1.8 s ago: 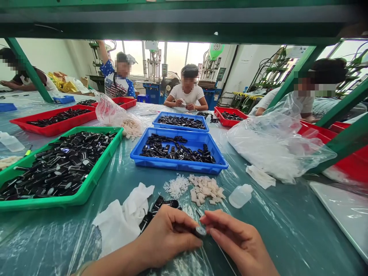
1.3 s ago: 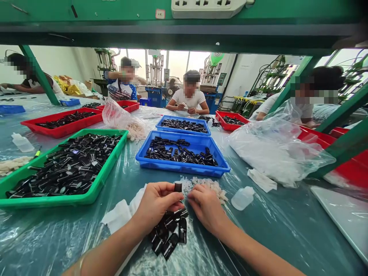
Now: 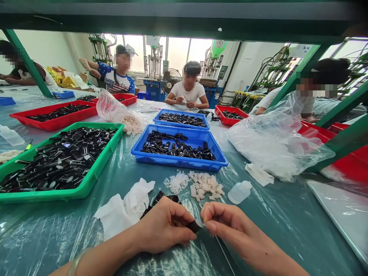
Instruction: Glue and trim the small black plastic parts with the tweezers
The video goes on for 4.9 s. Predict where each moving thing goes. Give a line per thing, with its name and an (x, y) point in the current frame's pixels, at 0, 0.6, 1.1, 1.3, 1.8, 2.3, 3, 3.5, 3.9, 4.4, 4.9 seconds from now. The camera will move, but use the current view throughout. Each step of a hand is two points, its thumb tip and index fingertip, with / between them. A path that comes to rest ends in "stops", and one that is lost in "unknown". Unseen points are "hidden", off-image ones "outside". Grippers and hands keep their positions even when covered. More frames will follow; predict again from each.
small black plastic sleeve: (194, 226) (194, 241) (194, 240) (195, 237) (193, 234) (193, 236) (188, 216) (100, 137) hidden hidden hidden
small black plastic sleeve: hidden hidden hidden hidden hidden hidden hidden (177, 229) (178, 229) (194, 213) (193, 217)
small translucent oval cap: (203, 225) (203, 240) (202, 239) (201, 234) (199, 232) (198, 234) hidden hidden hidden hidden hidden
left hand: (197, 237)/(200, 238) (198, 254)/(200, 253) (196, 254)/(198, 253) (196, 249)/(194, 253) (192, 247)/(189, 253) (191, 247)/(192, 253) (189, 223)/(190, 222) (108, 141)/(104, 140) unknown
right hand: (204, 220)/(208, 228) (206, 238)/(207, 242) (203, 234)/(205, 239) (201, 229)/(200, 232) (197, 227)/(198, 231) (197, 228)/(198, 232) (194, 212)/(195, 224) (187, 229)/(173, 218) (188, 227)/(176, 227) (193, 220)/(188, 204) (193, 227)/(190, 210)

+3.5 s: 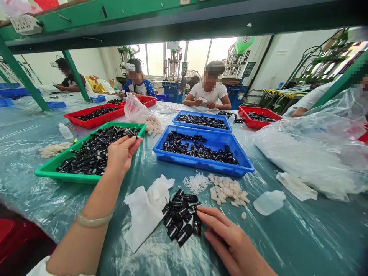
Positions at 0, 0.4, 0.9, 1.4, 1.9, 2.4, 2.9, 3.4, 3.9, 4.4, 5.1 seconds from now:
small black plastic sleeve: (197, 227) (198, 228) (216, 214) (215, 218) (208, 205) (219, 222) (223, 235) (224, 238) stops
translucent glue bottle: (269, 202) (269, 202) (269, 202) (269, 202) (269, 202) (258, 211) (244, 220) (243, 222) (245, 225) (247, 226) (248, 230)
right hand: (208, 229)/(193, 216) (208, 228)/(196, 225) (216, 220)/(210, 204) (216, 227)/(211, 210) (263, 198)/(284, 178) (253, 211)/(246, 196) (259, 218)/(235, 202) (260, 215)/(235, 206) (261, 217)/(235, 209) (262, 218)/(239, 212) (261, 220)/(239, 214)

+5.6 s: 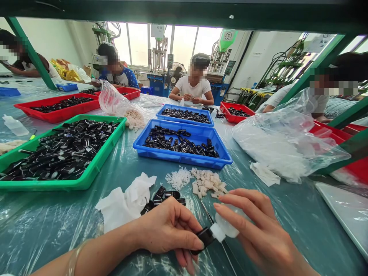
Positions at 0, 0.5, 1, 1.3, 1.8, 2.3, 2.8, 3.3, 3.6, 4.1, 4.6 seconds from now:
small black plastic sleeve: (204, 238) (204, 239) (206, 240) (206, 240) (206, 240) (206, 240) (205, 240) (207, 240) (205, 234) (202, 230) (199, 220)
translucent glue bottle: (227, 224) (226, 223) (224, 220) (224, 219) (226, 222) (226, 224) (227, 225) (225, 221) (225, 214) (240, 189) (243, 187)
left hand: (211, 246)/(207, 246) (210, 247)/(207, 248) (209, 248)/(207, 249) (210, 248)/(207, 248) (208, 250)/(208, 246) (211, 248)/(207, 247) (209, 247)/(206, 245) (211, 249)/(207, 244) (211, 244)/(208, 238) (209, 247)/(209, 232) (205, 233)/(204, 225)
right hand: (236, 213)/(217, 210) (236, 213)/(216, 211) (238, 210)/(216, 207) (238, 210)/(216, 205) (237, 212)/(218, 207) (238, 212)/(218, 209) (237, 212)/(218, 210) (239, 211)/(217, 204) (229, 208)/(216, 195) (226, 190)/(228, 184) (229, 185)/(233, 180)

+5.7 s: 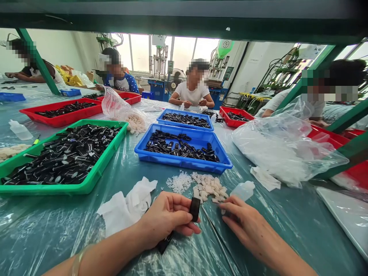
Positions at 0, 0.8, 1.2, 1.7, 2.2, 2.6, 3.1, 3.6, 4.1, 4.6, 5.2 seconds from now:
small black plastic sleeve: (194, 209) (195, 213) (197, 216) (205, 229) (204, 230) (202, 227) (200, 227) (179, 188) (182, 192) (189, 204) (198, 229)
small whitish oval insert: (223, 212) (213, 212) (213, 209) (210, 220) (207, 222) (205, 220) hidden hidden hidden hidden hidden
left hand: (197, 217)/(202, 212) (199, 208)/(203, 215) (205, 220)/(206, 219) (211, 238)/(212, 235) (209, 238)/(210, 239) (205, 237)/(208, 240) (201, 236)/(201, 241) (179, 177)/(184, 188) (178, 175)/(190, 192) (196, 209)/(194, 212) (204, 237)/(201, 234)
right hand: (226, 211)/(218, 213) (215, 211)/(211, 210) (213, 211)/(210, 208) (214, 222)/(211, 223) (212, 229)/(204, 220) (209, 229)/(202, 225) (205, 226)/(199, 230) (195, 203)/(186, 204) (180, 195)/(183, 194) (197, 198)/(196, 207) (206, 222)/(208, 230)

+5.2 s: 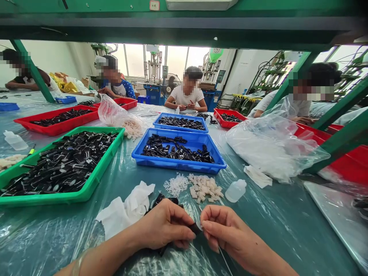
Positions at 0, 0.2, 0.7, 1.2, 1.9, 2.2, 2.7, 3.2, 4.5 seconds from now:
small black plastic sleeve: (194, 228) (194, 230) (194, 233) (193, 236) (116, 145) hidden hidden hidden hidden
small black plastic sleeve: hidden hidden hidden hidden (176, 211) (176, 211) (177, 213) (191, 219) (192, 224)
long metal tweezers: (224, 259) (224, 259) (224, 259) (224, 259) (224, 259) (224, 259) (224, 259) (224, 259) (208, 218)
small translucent oval cap: (201, 226) (200, 228) (199, 231) (197, 234) hidden hidden hidden hidden hidden
left hand: (199, 235)/(197, 233) (199, 237)/(199, 240) (198, 239)/(200, 243) (195, 243)/(198, 247) (117, 144)/(118, 146) (81, 142)/(82, 138) (176, 194)/(178, 188) (187, 218)/(193, 221) (199, 218)/(195, 231)
right hand: (200, 221)/(203, 228) (200, 224)/(202, 229) (197, 227)/(197, 229) (195, 231)/(197, 231) (197, 214)/(192, 214) (190, 218)/(183, 212) (188, 215)/(178, 215) (197, 210)/(192, 210) (215, 224)/(220, 237)

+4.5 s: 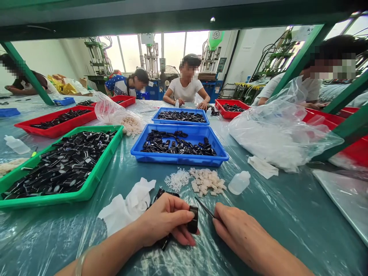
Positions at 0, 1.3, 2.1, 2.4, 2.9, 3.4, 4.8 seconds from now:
small black plastic sleeve: (193, 220) (197, 234) (195, 230) (196, 228) (193, 224) (195, 222) (197, 227)
long metal tweezers: (209, 212) (238, 197) (259, 233) (265, 224) (263, 200) (240, 191) (218, 196)
small white plastic insert: hidden hidden hidden (202, 217) (207, 209) hidden hidden
left hand: (200, 213)/(196, 226) (200, 232)/(204, 239) (198, 225)/(203, 236) (198, 225)/(204, 234) (197, 223)/(206, 227) (200, 216)/(207, 227) (202, 215)/(208, 231)
right hand: (218, 218)/(223, 230) (219, 205)/(218, 199) (225, 225)/(225, 221) (230, 221)/(232, 215) (234, 204)/(237, 198) (226, 196)/(222, 192) (209, 201)/(207, 203)

